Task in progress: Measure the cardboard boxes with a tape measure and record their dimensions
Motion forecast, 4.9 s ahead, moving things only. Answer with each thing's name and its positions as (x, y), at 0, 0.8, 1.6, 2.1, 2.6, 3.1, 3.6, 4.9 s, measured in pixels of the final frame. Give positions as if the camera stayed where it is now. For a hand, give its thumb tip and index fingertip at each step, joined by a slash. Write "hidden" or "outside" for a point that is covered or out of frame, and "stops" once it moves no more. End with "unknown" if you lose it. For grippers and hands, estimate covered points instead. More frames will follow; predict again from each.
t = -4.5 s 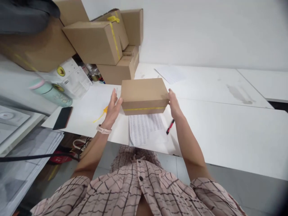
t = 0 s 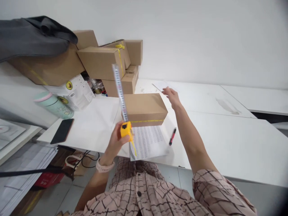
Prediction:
cardboard box with yellow tape stripe: (143, 109) (145, 106) (142, 100) (142, 100) (142, 99) (143, 106) stops
yellow tape measure: (126, 130) (121, 110) (153, 136) (155, 135) (155, 135) (133, 144) (138, 173) (139, 133)
left hand: (130, 134)/(127, 122) (124, 109)/(122, 103) (157, 138)/(152, 130) (161, 140)/(154, 130) (160, 140)/(154, 129) (138, 152)/(132, 135) (139, 187)/(141, 160) (138, 141)/(140, 131)
right hand: (167, 86)/(161, 90) (158, 89)/(159, 96) (153, 79)/(153, 89) (150, 83)/(154, 90) (150, 82)/(154, 89) (154, 92)/(156, 94) (176, 112)/(169, 107) (169, 133)/(174, 129)

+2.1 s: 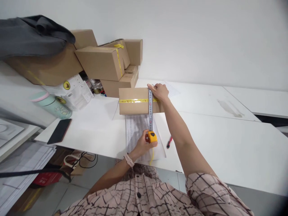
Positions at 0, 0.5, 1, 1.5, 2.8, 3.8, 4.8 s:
cardboard box with yellow tape stripe: (140, 101) (140, 100) (141, 108) stops
yellow tape measure: (152, 138) (152, 137) (128, 147) (132, 178) (136, 135) stops
red and black pen: (169, 142) (169, 142) (169, 142) (169, 142) (171, 139) (161, 156) (161, 160)
left hand: (157, 143)/(151, 132) (157, 143)/(151, 131) (133, 156)/(128, 138) (132, 193)/(136, 163) (135, 143)/(137, 133) (143, 165)/(147, 162) (144, 165)/(147, 162)
right hand: (148, 83)/(153, 91) (148, 83)/(153, 90) (152, 93)/(154, 95) (173, 115)/(167, 110) (168, 136)/(173, 132) (155, 148)/(152, 153) (148, 155)/(152, 161)

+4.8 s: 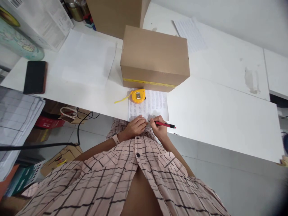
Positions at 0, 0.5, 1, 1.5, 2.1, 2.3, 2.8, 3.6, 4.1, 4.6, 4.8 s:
yellow tape measure: (138, 96) (138, 96) (138, 96) (138, 96) (138, 96) (138, 96) (138, 96) (138, 96) (138, 96) (139, 96) (146, 99)
red and black pen: (163, 124) (162, 124) (163, 124) (163, 124) (163, 123) (164, 123) (164, 123) (165, 123) (168, 113) (161, 110) (161, 110)
left hand: (145, 127)/(148, 124) (145, 127)/(148, 124) (145, 127)/(148, 124) (146, 127)/(148, 124) (146, 127)/(149, 124) (145, 127)/(148, 124) (145, 127)/(148, 124) (145, 127)/(148, 124) (146, 127)/(148, 125) (140, 101)/(140, 91) (148, 105)/(148, 91)
right hand: (151, 119)/(154, 124) (151, 119)/(154, 124) (152, 118)/(155, 124) (152, 118)/(155, 124) (152, 118)/(156, 124) (153, 118)/(156, 124) (153, 118)/(155, 123) (154, 118)/(156, 123) (165, 109)/(164, 104) (171, 109)/(168, 100) (174, 105)/(170, 99)

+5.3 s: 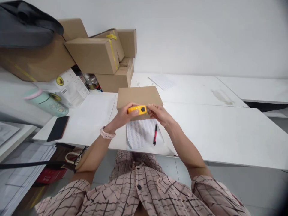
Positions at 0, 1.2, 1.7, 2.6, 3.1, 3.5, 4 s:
yellow tape measure: (138, 110) (108, 95) (108, 96) (143, 129) (146, 128) (117, 121) (115, 104)
left hand: (139, 110)/(139, 107) (110, 91)/(112, 94) (110, 92)/(112, 94) (144, 125)/(146, 123) (147, 124)/(149, 124) (123, 124)/(117, 116) (118, 104)/(114, 98)
right hand: (148, 103)/(150, 109) (154, 91)/(159, 96) (155, 92)/(158, 96) (138, 85)/(141, 88) (136, 85)/(140, 88) (167, 86)/(160, 89) (153, 85)/(154, 87)

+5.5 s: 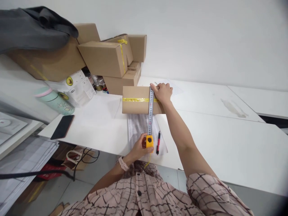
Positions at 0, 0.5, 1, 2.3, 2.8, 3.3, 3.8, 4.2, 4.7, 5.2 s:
cardboard box with yellow tape stripe: (142, 100) (142, 100) (143, 110) (143, 107) stops
yellow tape measure: (149, 142) (146, 149) (140, 155) (137, 132) stops
red and black pen: (158, 143) (158, 143) (158, 143) (161, 143) (172, 144) (165, 143) (163, 143) (160, 142) stops
left hand: (154, 149)/(149, 136) (150, 157)/(146, 140) (143, 164)/(142, 146) (137, 137)/(139, 128) (155, 167)/(156, 155) (144, 161)/(147, 158) (155, 164)/(155, 154) (152, 160)/(155, 153) stops
right hand: (151, 83)/(155, 90) (154, 83)/(156, 88) (155, 113)/(156, 109) (160, 140)/(160, 136) (166, 139)/(165, 142) (157, 139)/(158, 145) (154, 140)/(156, 144) stops

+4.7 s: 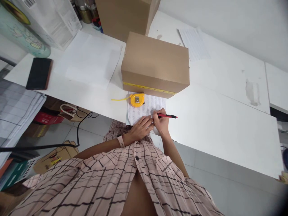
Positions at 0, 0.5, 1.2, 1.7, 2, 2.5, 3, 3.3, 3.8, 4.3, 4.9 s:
yellow tape measure: (137, 100) (137, 100) (137, 100) (137, 100) (137, 100) (137, 100) (137, 100) (137, 100) (137, 99) (146, 104) (120, 28)
red and black pen: (165, 116) (165, 115) (166, 115) (166, 115) (166, 115) (167, 115) (167, 115) (177, 117) (179, 120) (187, 121) (187, 121)
left hand: (150, 129)/(154, 124) (150, 129)/(154, 124) (150, 129)/(154, 124) (150, 129)/(154, 124) (149, 128)/(154, 124) (149, 129)/(154, 124) (150, 129)/(154, 124) (150, 131)/(153, 126) (139, 102)/(138, 90) (149, 112)/(153, 99) (122, 17)/(125, 24)
right hand: (154, 111)/(157, 115) (155, 111)/(157, 115) (156, 111)/(158, 115) (156, 111)/(158, 115) (156, 111)/(159, 115) (157, 110)/(159, 115) (157, 111)/(159, 115) (169, 110)/(169, 111) (187, 110)/(185, 102) (163, 99)/(150, 103) (210, 43)/(200, 62)

